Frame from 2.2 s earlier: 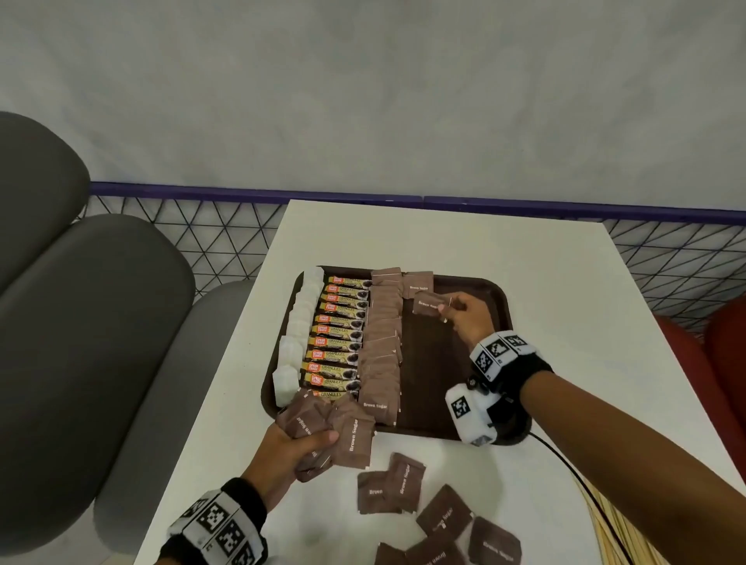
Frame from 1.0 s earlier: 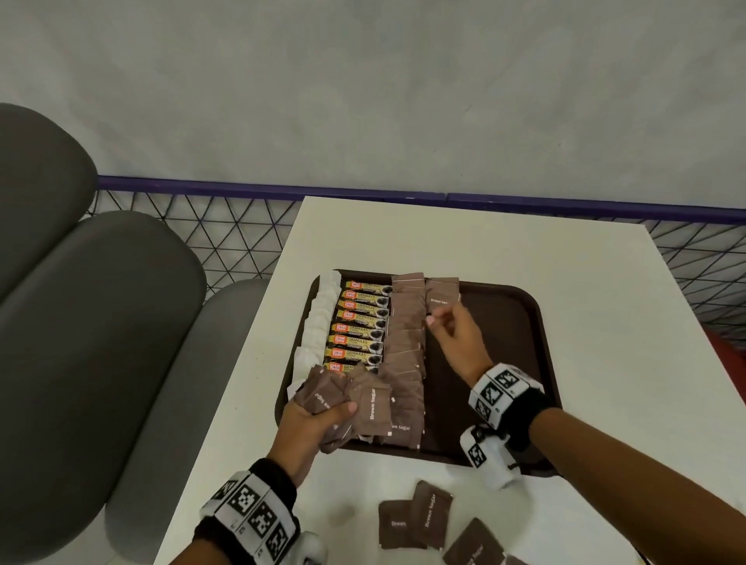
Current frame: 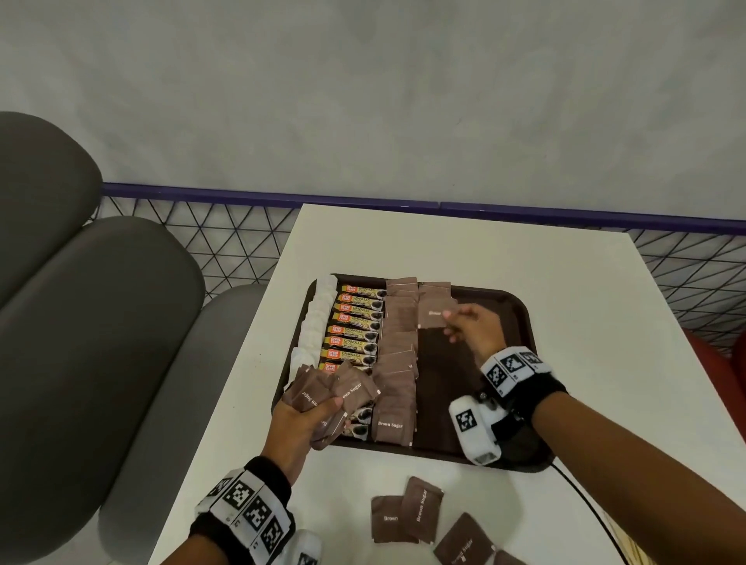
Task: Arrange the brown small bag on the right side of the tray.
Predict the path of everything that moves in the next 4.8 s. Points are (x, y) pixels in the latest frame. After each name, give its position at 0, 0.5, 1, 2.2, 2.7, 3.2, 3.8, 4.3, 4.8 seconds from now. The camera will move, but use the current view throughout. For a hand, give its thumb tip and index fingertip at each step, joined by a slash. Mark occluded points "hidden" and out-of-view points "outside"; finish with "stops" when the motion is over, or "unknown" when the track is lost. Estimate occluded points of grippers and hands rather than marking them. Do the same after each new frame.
bunch of brown sugar packets: (330, 397) (328, 389) (334, 386) (324, 400) (319, 384) (323, 382) (327, 398) (316, 403) (317, 389)
brown sugar packet: hidden hidden hidden (444, 331) (434, 316) (433, 316) (437, 321) hidden hidden
brown sugar packet: hidden hidden hidden (347, 388) (342, 368) (348, 367) (360, 386) (448, 322) (435, 323)
left hand: (347, 403)/(333, 372) (340, 395)/(335, 368) (343, 393)/(339, 369) (336, 406)/(329, 377) (337, 389)/(325, 363) (333, 387)/(329, 363) (353, 404)/(342, 372) (347, 403)/(342, 385) (349, 389)/(344, 378)
right hand: (443, 316)/(448, 315) (444, 320)/(448, 314) (441, 313)/(452, 304) (453, 334)/(455, 330) (446, 320)/(447, 317) (443, 315)/(452, 302) (365, 384)/(366, 380) (453, 327)/(456, 324) (444, 330)/(449, 326)

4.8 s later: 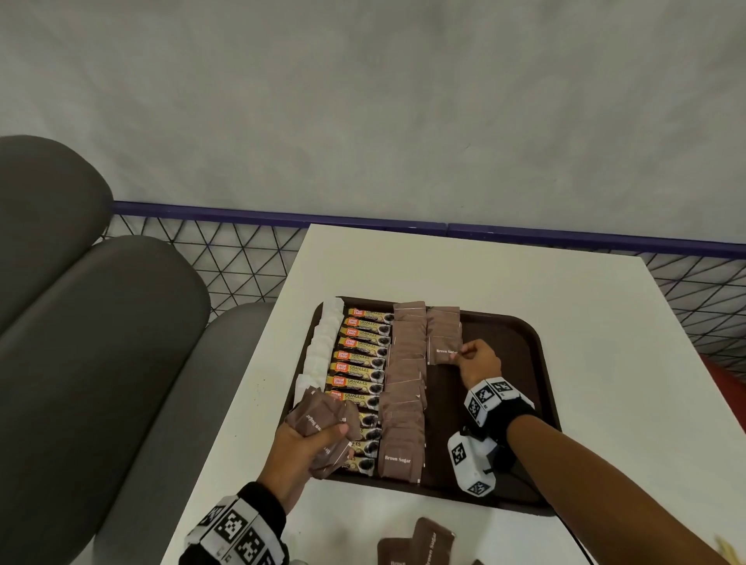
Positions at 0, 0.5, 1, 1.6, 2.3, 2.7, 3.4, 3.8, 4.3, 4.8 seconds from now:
bunch of brown sugar packets: (323, 425) (327, 423) (338, 437) (341, 442) (337, 437) (334, 438) (330, 435) (344, 442) (337, 444) (334, 441)
brown sugar packet: hidden hidden hidden (380, 440) (465, 358) (454, 350) (444, 354) (448, 360) hidden hidden
brown sugar packet: hidden hidden hidden hidden hidden hidden hidden hidden (422, 393) (451, 364)
left hand: (356, 427)/(351, 412) (353, 433)/(353, 408) (366, 441)/(363, 413) (368, 451)/(364, 417) (374, 453)/(363, 416) (358, 433)/(359, 411) (347, 432)/(346, 406) (364, 440)/(361, 411) (352, 435)/(359, 415) (346, 427)/(355, 411)
right hand: (453, 356)/(458, 353) (452, 351)/(468, 344) (366, 410)/(364, 405) (375, 418)/(365, 405) (464, 353)/(471, 351) (463, 360)/(468, 354) (454, 353)/(470, 341) (374, 388)/(372, 380) (426, 371)/(425, 375) (462, 366)/(468, 362)

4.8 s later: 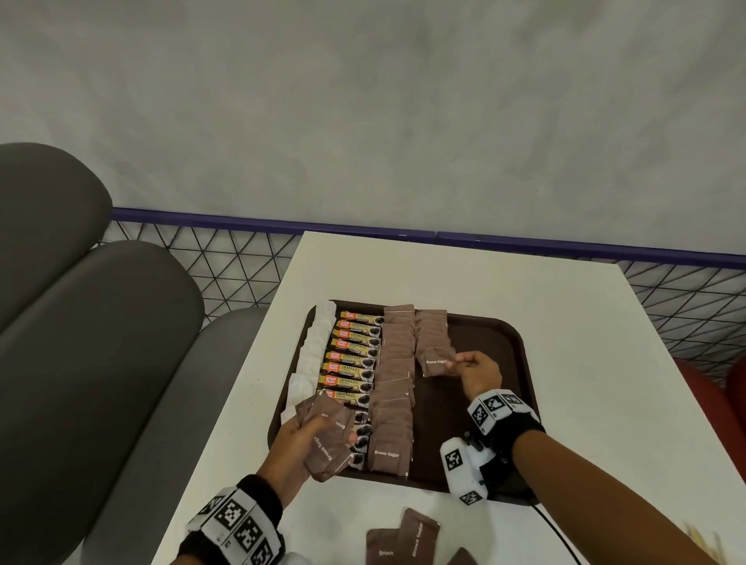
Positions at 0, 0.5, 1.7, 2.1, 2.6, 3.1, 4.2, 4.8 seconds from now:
brown sugar packet: hidden hidden (359, 423) (391, 400) (439, 377) (432, 374) hidden hidden
brown sugar packet: hidden hidden hidden hidden hidden hidden (396, 398) (433, 380)
left hand: (337, 420)/(345, 405) (339, 420)/(339, 401) (350, 428)/(341, 397) (355, 434)/(349, 419) (340, 446)/(344, 416) (336, 434)/(338, 409) (343, 423)/(338, 405) (331, 422)/(340, 397)
right hand: (448, 365)/(454, 361) (440, 367)/(449, 366) (359, 420)/(361, 401) (400, 396)/(404, 391) (451, 376)/(453, 372) (441, 369)/(449, 368) (410, 395)/(406, 383) (440, 384)/(444, 383)

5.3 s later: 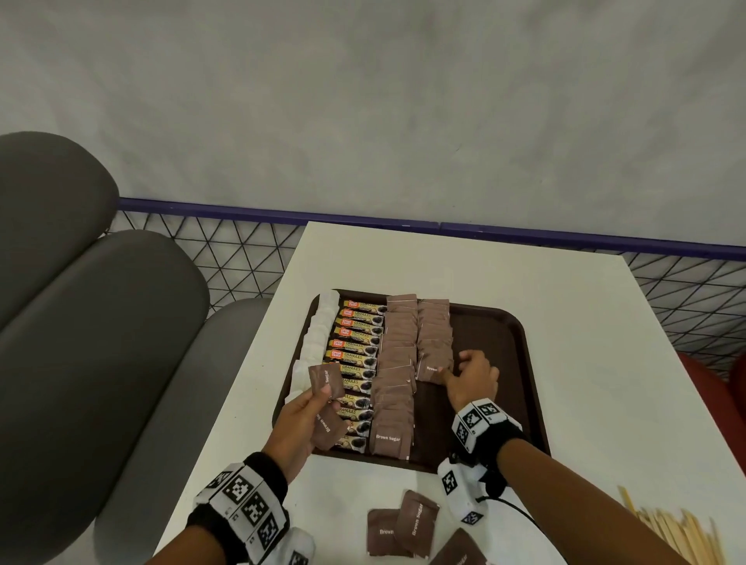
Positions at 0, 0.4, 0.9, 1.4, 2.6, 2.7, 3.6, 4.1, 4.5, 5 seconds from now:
bunch of brown sugar packets: (328, 404) (334, 412) (332, 435) hidden hidden hidden hidden hidden hidden hidden
brown sugar packet: (326, 380) (342, 392) (353, 400) (437, 375) (439, 385) (439, 385) hidden hidden hidden hidden
brown sugar packet: (328, 429) (328, 436) (326, 453) (327, 425) (342, 438) (341, 431) (437, 379) (431, 389) stops
brown sugar packet: (384, 532) (384, 532) (384, 532) (384, 532) (384, 532) (384, 532) (384, 532) (384, 532) (384, 532) (398, 522)
left hand: (330, 385)/(342, 381) (343, 392)/(353, 396) (356, 413)/(350, 424) (339, 407)/(334, 374) (355, 417)/(338, 369) (357, 421)/(343, 379) (367, 419)/(365, 406) (363, 451)/(368, 441) (379, 539)/(385, 491) (422, 553)/(405, 483)
right hand: (441, 367)/(459, 357) (364, 365)/(362, 348) (360, 390)/(363, 383) (446, 378)/(453, 376) (342, 412)/(334, 406) (349, 410)/(346, 409) (451, 384)/(457, 378) (446, 388)/(453, 388) (449, 436)/(452, 423) outside

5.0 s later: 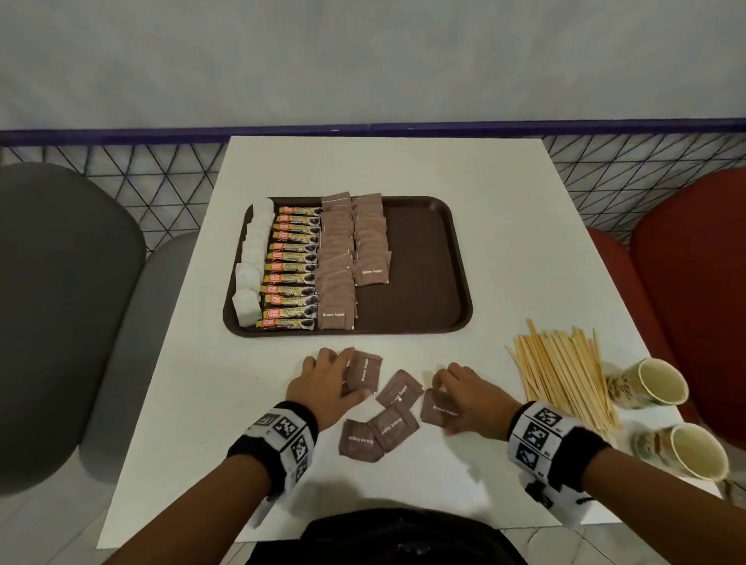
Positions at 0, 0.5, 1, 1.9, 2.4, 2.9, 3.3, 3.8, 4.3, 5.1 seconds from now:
brown sugar packet: (349, 374) (348, 377) (322, 394) hidden hidden hidden hidden hidden hidden hidden
brown sugar packet: (365, 370) (361, 377) (335, 390) hidden hidden hidden hidden hidden hidden hidden
brown sugar packet: (439, 408) (397, 393) (395, 387) (370, 376) hidden hidden hidden hidden hidden hidden
brown sugar packet: (393, 426) (393, 426) (393, 426) (368, 418) hidden hidden hidden hidden hidden hidden
small stack of brown sugar packets: hidden hidden hidden hidden (356, 404) (356, 349) (340, 342) (324, 335) (298, 322) (296, 317)
left hand: (369, 388)/(352, 345) (361, 390)/(343, 367) (325, 410)/(317, 401) (369, 433)/(350, 385) (368, 423)/(344, 400) (333, 382)/(331, 361) (322, 313)/(350, 317) (318, 322)/(328, 312) (290, 309)/(300, 297) (284, 311)/(292, 298)
right hand: (444, 431)/(437, 389) (388, 415)/(384, 375) (383, 406)/(391, 382) (365, 381)/(364, 380) (359, 406)/(358, 385) (365, 340)/(363, 316) (333, 337)/(340, 313) (324, 335)/(351, 316) (382, 284)/(379, 280) (368, 269)/(378, 259)

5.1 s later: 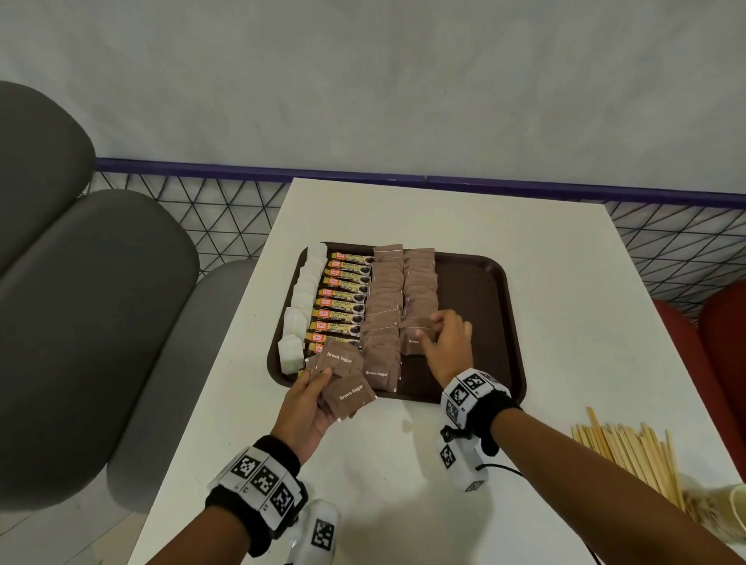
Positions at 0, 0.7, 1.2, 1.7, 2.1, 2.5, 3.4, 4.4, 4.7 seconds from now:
small stack of brown sugar packets: (342, 377) (346, 394) (338, 384) (339, 381) (336, 379) (327, 383) (336, 376) (318, 375) (328, 374)
brown sugar packet: hidden (394, 333) (426, 339) (418, 344) hidden hidden hidden hidden hidden
brown sugar packet: hidden hidden hidden hidden (361, 372) (400, 339) (419, 358) (421, 362) hidden
brown sugar packet: hidden hidden hidden hidden hidden hidden hidden (414, 331) (421, 366)
left hand: (331, 369)/(340, 357) (351, 397)/(352, 372) (340, 384)/(344, 365) (340, 388)/(343, 364) (348, 384)/(348, 358) (334, 388)/(338, 363) (338, 379)/(342, 357) (324, 375)/(328, 358) (332, 373)/(334, 359)
right hand: (417, 330)/(428, 321) (405, 330)/(413, 328) (433, 345)/(440, 339) (424, 350)/(438, 330) (369, 354)/(369, 353) (405, 340)/(407, 331) (428, 356)/(436, 337) (420, 341)/(427, 337) (430, 375)/(439, 368)

